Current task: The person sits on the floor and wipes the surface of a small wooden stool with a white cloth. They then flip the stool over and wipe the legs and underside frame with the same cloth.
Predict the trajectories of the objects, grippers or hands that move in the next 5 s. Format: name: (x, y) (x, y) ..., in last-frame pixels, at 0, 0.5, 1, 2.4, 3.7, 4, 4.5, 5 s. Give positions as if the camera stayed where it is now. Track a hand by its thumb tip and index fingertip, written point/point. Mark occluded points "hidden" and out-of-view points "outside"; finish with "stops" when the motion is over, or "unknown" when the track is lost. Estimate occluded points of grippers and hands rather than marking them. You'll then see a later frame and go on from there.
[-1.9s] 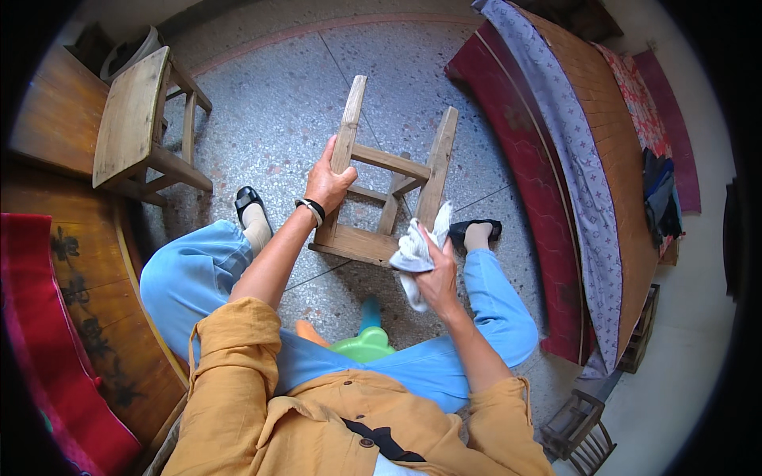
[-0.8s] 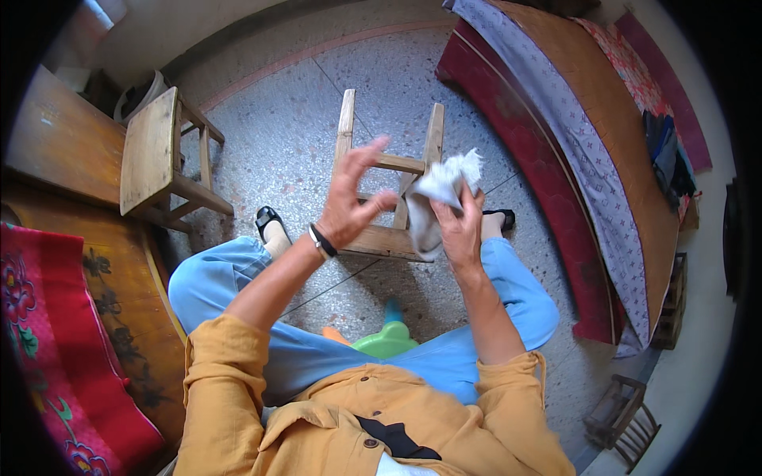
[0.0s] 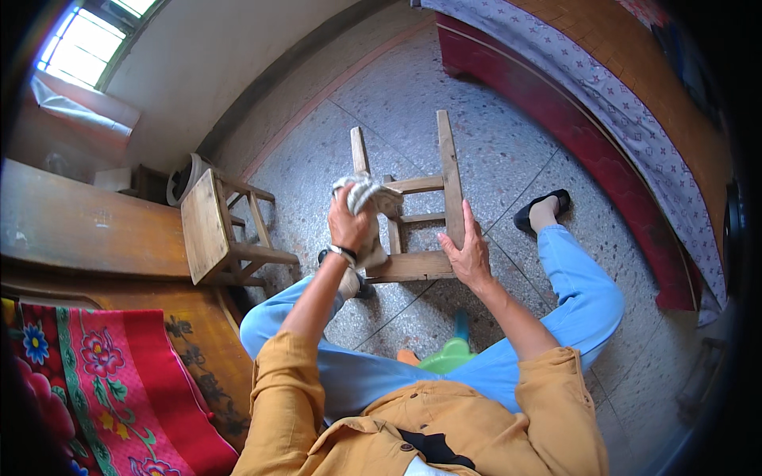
white cloth: (367, 208) (359, 194) (361, 167) (368, 238) (363, 195) (357, 147) (370, 239) (413, 181)
left hand: (370, 203)/(354, 184) (360, 194)/(347, 185) (353, 165)/(339, 142) (369, 251)/(368, 231) (361, 190)/(356, 176) (358, 151)/(351, 139) (369, 243)/(364, 228) (444, 175)/(451, 162)

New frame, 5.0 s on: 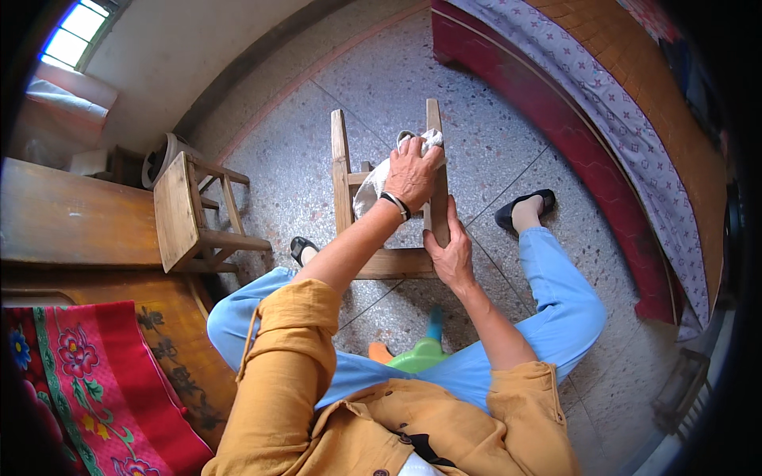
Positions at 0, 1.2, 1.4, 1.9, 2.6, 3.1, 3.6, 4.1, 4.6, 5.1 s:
white cloth: (393, 173) (339, 253) (351, 247) (404, 251) (430, 235) (435, 177) (428, 209) (438, 133) (436, 234) (433, 140)
left hand: (427, 169)/(435, 156) (337, 276)/(350, 266) (347, 267)/(359, 256) (434, 268)/(446, 257) (393, 197)/(371, 165) (358, 201)/(331, 162) stops
right hand: (426, 234)/(452, 195) (453, 221)/(457, 201) (458, 221)/(460, 202) (467, 224)/(464, 206) (443, 243)/(451, 215) (439, 147)/(443, 130) (435, 211)/(451, 190) (440, 118)/(459, 104) (448, 244)/(454, 213) (435, 122)/(441, 105)

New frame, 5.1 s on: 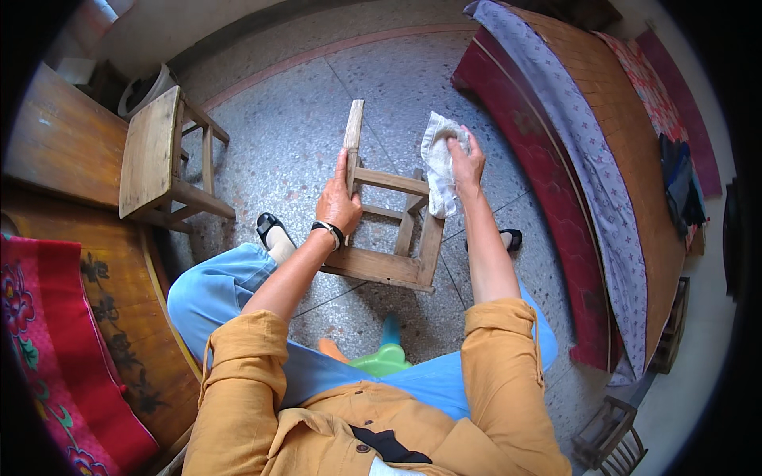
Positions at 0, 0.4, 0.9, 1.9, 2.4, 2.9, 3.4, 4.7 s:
small wooden stool: (387, 211) (389, 211) (390, 211) (414, 221) (369, 225) stops
white cloth: (441, 158) (421, 255) (452, 191) (404, 227) (421, 276) (343, 271) (406, 255) (356, 266)
left hand: (353, 196)/(340, 148) (353, 193)/(341, 147) (354, 195)/(343, 147) (372, 206)/(374, 199) (320, 208)/(315, 204) (314, 209)/(311, 209) stops
right hand: (449, 142)/(457, 129) (427, 272)/(444, 246) (458, 180)/(460, 182) (377, 247)/(401, 237) (417, 294)/(409, 278) (308, 280)/(303, 265) (384, 282)/(375, 273) (371, 282)/(353, 272)

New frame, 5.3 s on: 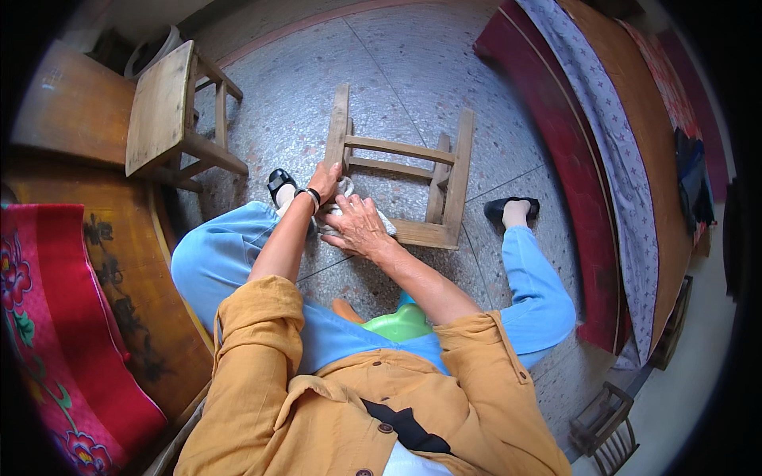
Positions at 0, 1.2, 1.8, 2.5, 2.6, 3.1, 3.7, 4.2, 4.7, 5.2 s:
white cloth: (354, 211) (451, 213) (464, 119) (364, 142) (359, 140) (408, 148) (380, 160) (300, 140) (335, 138) (320, 193)
left hand: (337, 162)/(327, 163) (342, 173)/(320, 169) (341, 175)/(320, 170) (343, 175)/(323, 169) (343, 175)/(323, 169) (344, 175)/(322, 168) (342, 163)/(327, 144) (327, 157)/(311, 138) (338, 121)/(333, 110) (321, 184)/(305, 168)
right hand: (330, 240)/(329, 219) (451, 237)/(455, 219) (458, 140)/(468, 126) (362, 152)/(349, 140) (353, 150)/(344, 139) (422, 164)/(405, 143) (391, 151)/(398, 136) (442, 188)/(464, 164) (440, 196)/(464, 171) (439, 193)/(462, 168)

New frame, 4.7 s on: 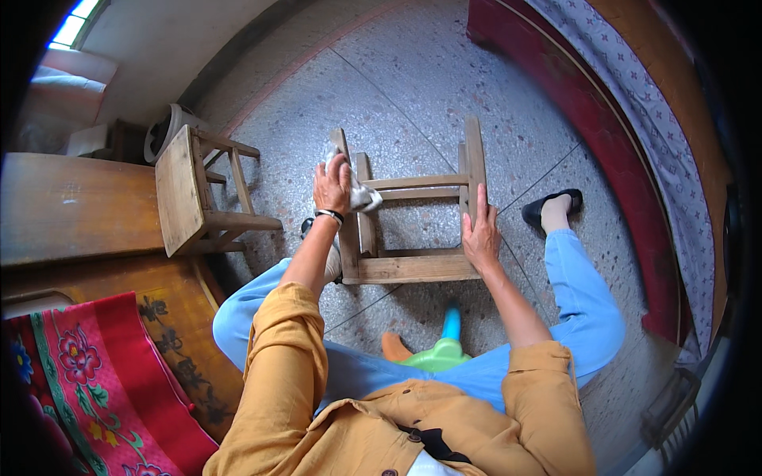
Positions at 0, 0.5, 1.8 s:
white cloth: (349, 182) (348, 238) (338, 188)
left hand: (346, 165)/(339, 154) (347, 229)/(329, 215) (341, 191)/(327, 170)

